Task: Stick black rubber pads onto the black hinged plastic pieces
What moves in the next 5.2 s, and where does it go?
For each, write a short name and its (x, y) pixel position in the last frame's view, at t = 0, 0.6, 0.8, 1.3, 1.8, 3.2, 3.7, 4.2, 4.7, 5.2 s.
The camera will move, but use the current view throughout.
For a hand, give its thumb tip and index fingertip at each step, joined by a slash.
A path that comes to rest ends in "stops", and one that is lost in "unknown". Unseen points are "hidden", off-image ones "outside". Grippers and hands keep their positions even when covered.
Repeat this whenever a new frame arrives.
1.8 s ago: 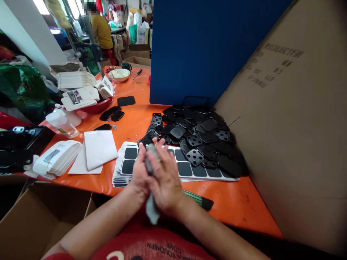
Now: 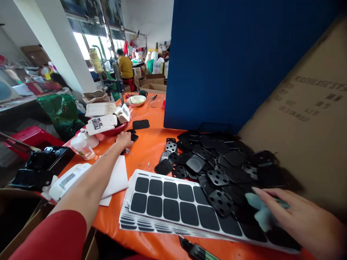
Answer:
green and black utility knife: (203, 253) (203, 253) (203, 253) (203, 253) (203, 253) (203, 253) (222, 258) outside outside outside
green and grey cloth: (263, 209) (256, 255) outside outside outside outside outside stops
black hinged plastic piece: (133, 137) (158, 150) (183, 189) (186, 220) (172, 217) (181, 232) (207, 232) (178, 216) (187, 237) outside
left hand: (135, 142)/(131, 136) (157, 141)/(165, 151) (173, 168)/(197, 183) (176, 193)/(190, 201) (163, 181)/(182, 196) (184, 203)/(184, 194) outside/(194, 207) (168, 221)/(174, 203) (178, 241)/(184, 226) outside/(196, 256)
right hand: (254, 193)/(256, 195) (241, 224)/(236, 226) (211, 226)/(209, 210) (185, 231)/(191, 200) outside/(168, 255) (249, 255)/(249, 240) (210, 241)/(200, 236) outside/(215, 238) outside/(211, 251) outside/(210, 240)

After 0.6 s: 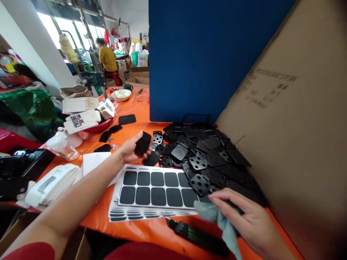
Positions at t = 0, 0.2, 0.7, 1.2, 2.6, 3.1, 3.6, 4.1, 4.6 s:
green and black utility knife: (196, 236) (196, 236) (196, 236) (196, 236) (196, 236) (204, 233) (212, 230) (204, 250) (206, 240)
green and grey cloth: (220, 219) (197, 229) (184, 244) outside (237, 220) (257, 245) stops
black hinged plastic piece: (143, 144) (165, 177) (168, 203) (155, 202) (164, 214) (184, 209) (160, 201) (168, 217) (176, 246)
left hand: (141, 135)/(150, 143) (156, 159)/(177, 170) (160, 181)/(173, 186) (149, 172)/(165, 183) (167, 189)/(167, 181) (197, 233)/(175, 191) (153, 207)/(158, 191) (162, 222)/(167, 208) (172, 246)/(177, 231)
right hand: (211, 198)/(208, 200) (187, 204)/(186, 190) (168, 213)/(173, 185) (166, 249)/(151, 236) (219, 221)/(219, 209) (188, 216)/(180, 214) (201, 229)/(193, 213) (201, 245)/(188, 224) (198, 231)/(188, 216)

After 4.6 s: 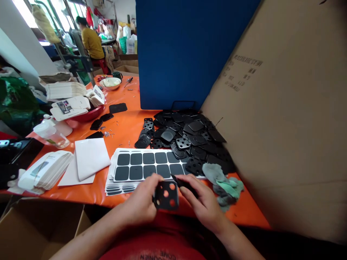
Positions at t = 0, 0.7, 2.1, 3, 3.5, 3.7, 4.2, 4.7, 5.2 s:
green and black utility knife: (187, 188) (176, 184) (180, 194) (180, 194) (180, 194) (175, 195) (176, 199) stops
black hinged plastic piece: (95, 135) (95, 135) (131, 144) (164, 185) (156, 184) (152, 182) (152, 188) (153, 191) (150, 192)
left hand: (162, 201)/(166, 190) (163, 193)/(166, 181) (126, 140)/(139, 139) (155, 206)/(167, 190) (163, 191)/(159, 173) (154, 190)/(153, 178) (154, 194)/(153, 185) (155, 196)/(154, 189) (150, 195)/(156, 187)
right hand: (183, 187)/(175, 179) (166, 185)/(170, 189) (179, 153)/(178, 150) (178, 161)/(172, 174) (164, 193)/(159, 188) (172, 195)/(170, 185) (177, 201)/(168, 188) (177, 201)/(169, 187) (176, 197)/(170, 187)

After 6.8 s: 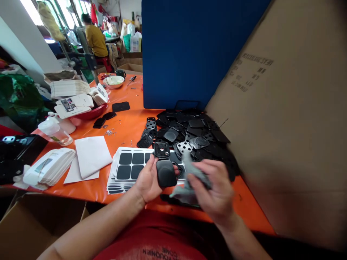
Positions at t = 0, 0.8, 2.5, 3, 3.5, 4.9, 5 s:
green and grey cloth: (191, 181) (166, 189) (227, 194) hidden hidden (235, 200) (235, 200)
black hinged plastic piece: (164, 165) (159, 165) (170, 129) hidden hidden hidden hidden
black hinged plastic piece: (99, 123) (99, 123) (99, 123) (99, 123) (106, 116) (164, 176) (154, 172)
left hand: (154, 155)/(170, 157) (155, 161)/(170, 159) (170, 130)/(171, 128) (157, 118)/(154, 115) (117, 119)/(108, 113) (166, 179)/(162, 163) (148, 155)/(156, 154)
right hand: (193, 173)/(192, 163) (164, 173)/(160, 173) (222, 197)/(221, 187) unknown

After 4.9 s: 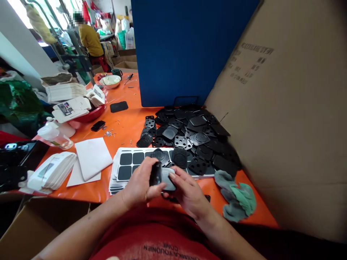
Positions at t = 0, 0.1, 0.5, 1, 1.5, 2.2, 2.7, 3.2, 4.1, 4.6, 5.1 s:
green and grey cloth: (236, 196) (236, 196) (236, 196) (236, 196) (229, 196) (151, 191) (149, 210) (231, 188) hidden hidden (226, 192)
black hinged plastic piece: (163, 177) (152, 173) (153, 179) (151, 177) (148, 171) (151, 163) (151, 166) (148, 167) (154, 118) hidden hidden
black hinged plastic piece: (98, 126) (98, 126) (98, 126) (98, 126) (98, 126) (98, 126) (98, 126) (98, 126) (98, 126) (97, 123) (137, 156)
left hand: (165, 179)/(161, 163) (146, 156)/(155, 154) (142, 153)/(162, 159) (142, 158)/(161, 163) (142, 153)/(159, 154) (148, 159)/(166, 155) (148, 159)/(166, 157) (142, 154)/(160, 155) (160, 117)/(150, 109) (105, 125)/(97, 122) (143, 153)/(143, 146)
right hand: (168, 175)/(167, 178) (162, 182)/(162, 183) (156, 194)/(156, 185) (184, 191)/(179, 184) (226, 192)/(221, 184) (155, 178)/(150, 177) (154, 183)/(150, 182) (230, 176)/(232, 173) unknown

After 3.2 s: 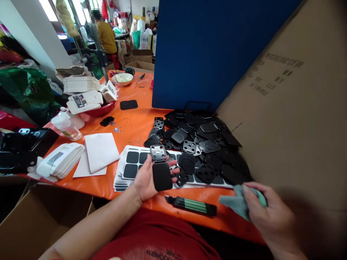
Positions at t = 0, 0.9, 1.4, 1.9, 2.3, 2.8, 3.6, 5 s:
green and grey cloth: (242, 201) hidden hidden (239, 205) (246, 215) stops
black hinged plastic piece: (160, 168) (167, 122) hidden hidden hidden hidden hidden hidden
black hinged plastic piece: (107, 121) (107, 121) (107, 118) (150, 155) (169, 194) (173, 195) (175, 198) (154, 187)
left hand: (151, 154)/(170, 158) (170, 119)/(161, 110) (114, 120)/(107, 116) (153, 153)/(152, 146) (165, 187)/(168, 178) (173, 198)/(168, 183) (164, 184)/(160, 179) (156, 191)/(159, 181)

